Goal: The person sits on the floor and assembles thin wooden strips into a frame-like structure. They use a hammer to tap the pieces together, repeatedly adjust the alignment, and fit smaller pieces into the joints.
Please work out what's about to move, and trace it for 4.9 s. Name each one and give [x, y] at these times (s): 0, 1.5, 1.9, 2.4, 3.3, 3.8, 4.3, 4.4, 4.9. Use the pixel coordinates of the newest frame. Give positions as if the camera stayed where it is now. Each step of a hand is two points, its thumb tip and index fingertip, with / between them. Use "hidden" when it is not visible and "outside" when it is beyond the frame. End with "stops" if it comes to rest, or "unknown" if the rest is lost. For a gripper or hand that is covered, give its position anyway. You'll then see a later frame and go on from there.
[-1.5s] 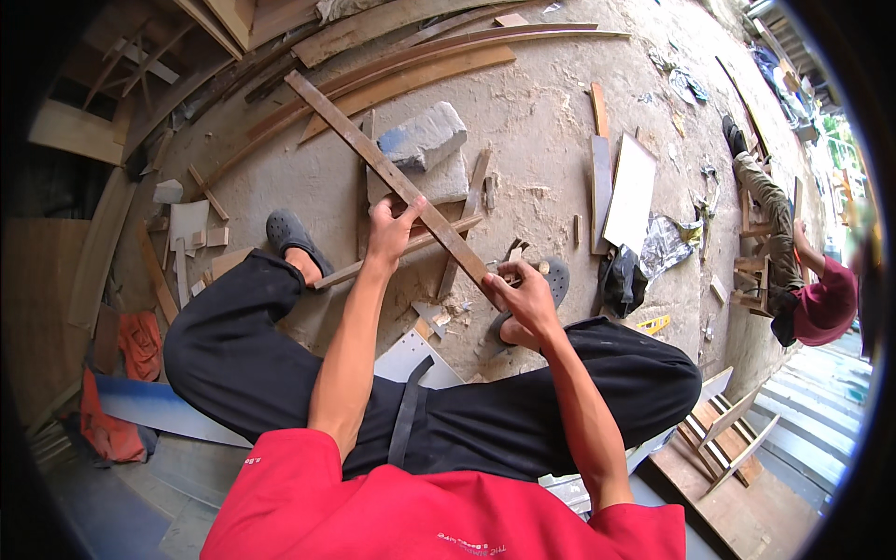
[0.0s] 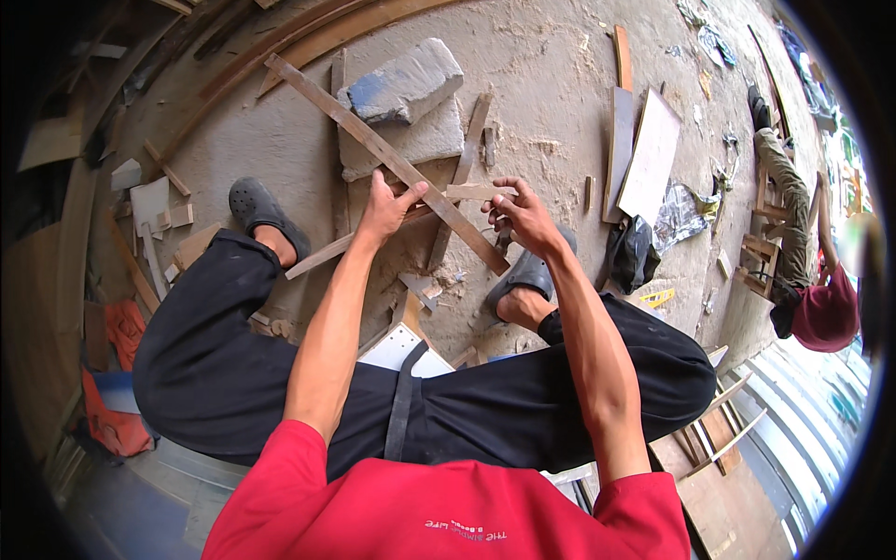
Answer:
right hand: [497, 196]/[492, 188] [488, 182]/[484, 173] [488, 179]/[484, 168] [485, 178]/[482, 167] stops

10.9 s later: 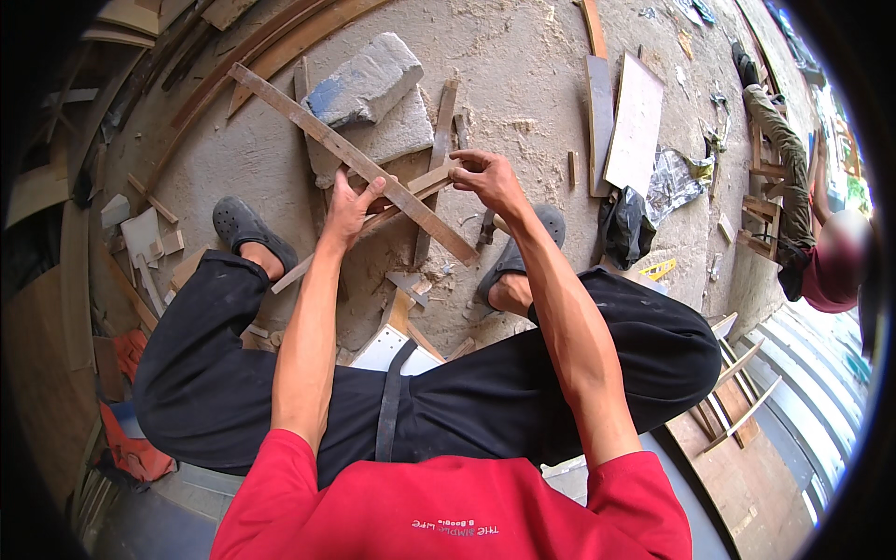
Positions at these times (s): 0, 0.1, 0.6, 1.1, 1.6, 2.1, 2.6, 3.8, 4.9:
long dark wooden strip: [354, 158] [354, 158] [355, 159] [354, 158] [355, 157] [354, 157] [353, 154] [343, 130] [330, 135]
left hand: [382, 178]/[364, 165] [382, 178]/[364, 165] [384, 179]/[364, 164] [383, 177]/[364, 162] [384, 179]/[364, 164] [384, 179]/[366, 165] [386, 178]/[367, 164] [401, 170]/[366, 154] [403, 180]/[374, 183]
right hand: [453, 170]/[451, 158] [452, 170]/[450, 159] [453, 171]/[452, 158] [452, 170]/[452, 159] [453, 170]/[452, 159] [453, 171]/[452, 159] [458, 166]/[456, 156] [432, 227]/[440, 196] [431, 223]/[433, 193]

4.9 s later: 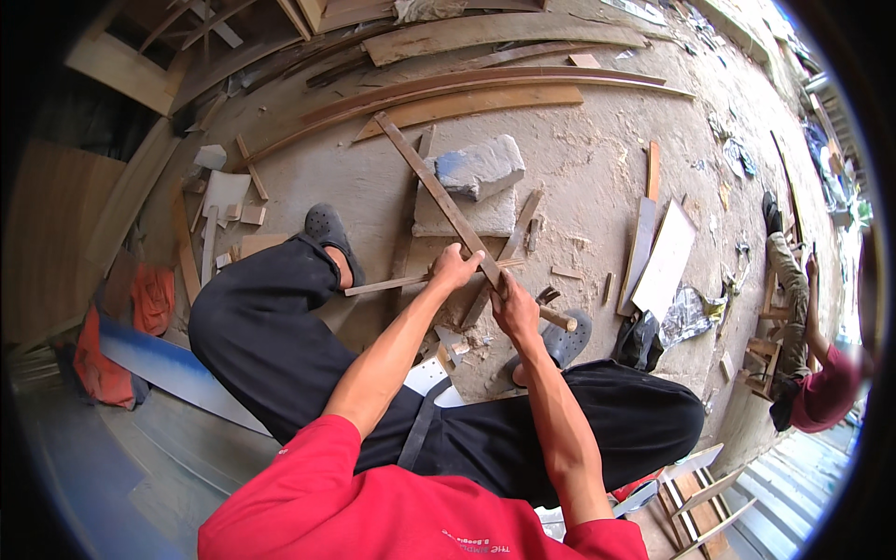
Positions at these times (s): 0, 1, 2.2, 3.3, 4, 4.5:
long dark wooden strip: [441, 196] [441, 193] [442, 205] [443, 201] [450, 207] [456, 215]
left hand: [482, 253]/[456, 249] [487, 263]/[478, 258] [478, 261]/[469, 254] stops
right hand: [494, 294]/[503, 271] [499, 293]/[508, 272] [492, 295]/[501, 274] [493, 294]/[504, 274] [510, 263]/[537, 258] [510, 253]/[517, 262]

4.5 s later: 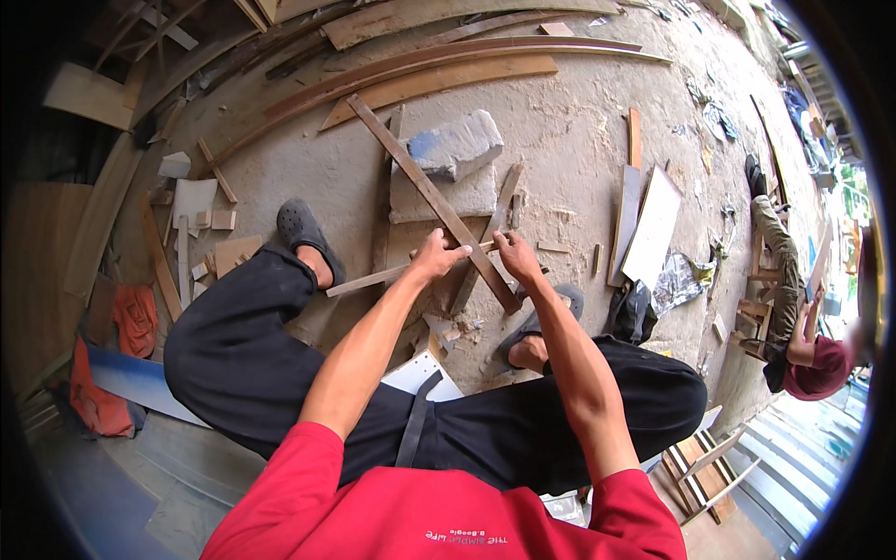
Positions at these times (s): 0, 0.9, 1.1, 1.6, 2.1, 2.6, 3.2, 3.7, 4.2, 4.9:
long dark wooden strip: [434, 197] [432, 202] [438, 198] [417, 183] [407, 187] [406, 188] [407, 185] [412, 179] [420, 183] [435, 208]
white block with blue patch: [454, 146] [454, 146] [454, 146] [454, 146] [454, 146] [454, 146] [456, 150] [444, 164] [425, 179] [419, 182]
left hand: [469, 251]/[448, 238] [467, 256]/[453, 245] [471, 247]/[457, 234] [465, 247]/[447, 233] [409, 216]/[382, 193] [421, 223]/[394, 189] [440, 204]/[400, 158] [434, 205]/[408, 162] [417, 226]/[383, 184] [443, 222]/[422, 215]
right hand: [494, 232]/[501, 241] [476, 220]/[490, 231] [473, 233]/[483, 244] [469, 262]/[480, 247] [470, 262]/[481, 249] [470, 272]/[480, 261] [468, 274]/[480, 260] [468, 272]/[477, 253] [466, 273]/[476, 242] [515, 231]/[517, 230]

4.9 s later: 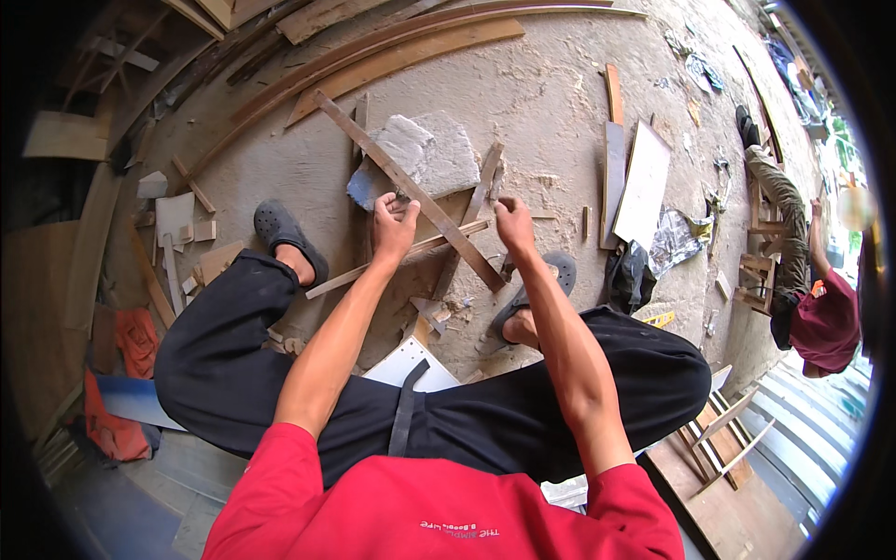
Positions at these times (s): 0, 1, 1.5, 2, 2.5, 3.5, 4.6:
flat grey-brown board: [612, 183] [612, 183] [615, 179] [585, 151] [438, 136] [396, 147] [402, 148]
left hand: [417, 201]/[396, 196] [420, 216]/[418, 234] [394, 203]/[406, 229] [412, 189]/[412, 204] [433, 197]/[422, 192] [432, 194]/[426, 195] [439, 232]/[427, 227]
right hand: [497, 202]/[499, 200] [581, 219]/[592, 217] [595, 204]/[622, 187] [587, 179]/[592, 154] [462, 133]/[466, 132] [478, 170]/[472, 130] [464, 266]/[473, 235]

